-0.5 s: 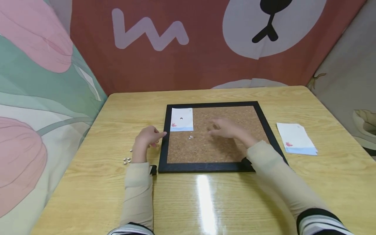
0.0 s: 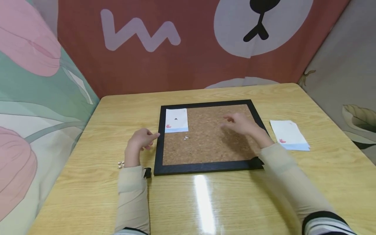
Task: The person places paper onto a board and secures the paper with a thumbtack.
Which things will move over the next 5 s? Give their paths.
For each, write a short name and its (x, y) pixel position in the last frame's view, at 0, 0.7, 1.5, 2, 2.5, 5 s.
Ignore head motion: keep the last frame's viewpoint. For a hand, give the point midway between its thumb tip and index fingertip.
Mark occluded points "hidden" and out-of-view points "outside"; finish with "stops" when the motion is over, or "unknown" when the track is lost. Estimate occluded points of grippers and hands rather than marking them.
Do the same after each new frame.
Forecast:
white note paper with blue edge: (290, 134) (290, 134) (290, 134) (288, 135) (287, 135) (289, 116)

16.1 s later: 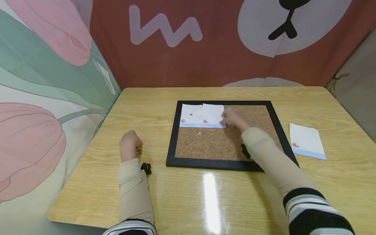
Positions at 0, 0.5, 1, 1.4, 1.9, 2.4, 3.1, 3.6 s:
silver thumbtack: hidden hidden (142, 144) (145, 142) (147, 137) (169, 126) (186, 125) (188, 122)
left hand: (141, 142) (140, 144) (141, 144) (141, 142) (147, 138) (170, 126) (187, 126) (188, 122)

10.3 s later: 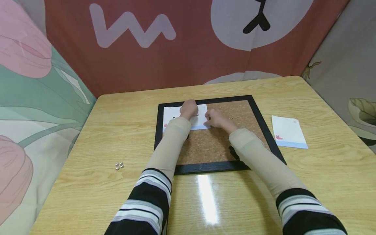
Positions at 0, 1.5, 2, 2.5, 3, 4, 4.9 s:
left hand: (197, 110) (199, 110) (195, 112) (193, 114) (166, 123) (162, 126) (160, 126)
right hand: (206, 122) (207, 122) (206, 121) (207, 124) (206, 123) (227, 115) (269, 117)

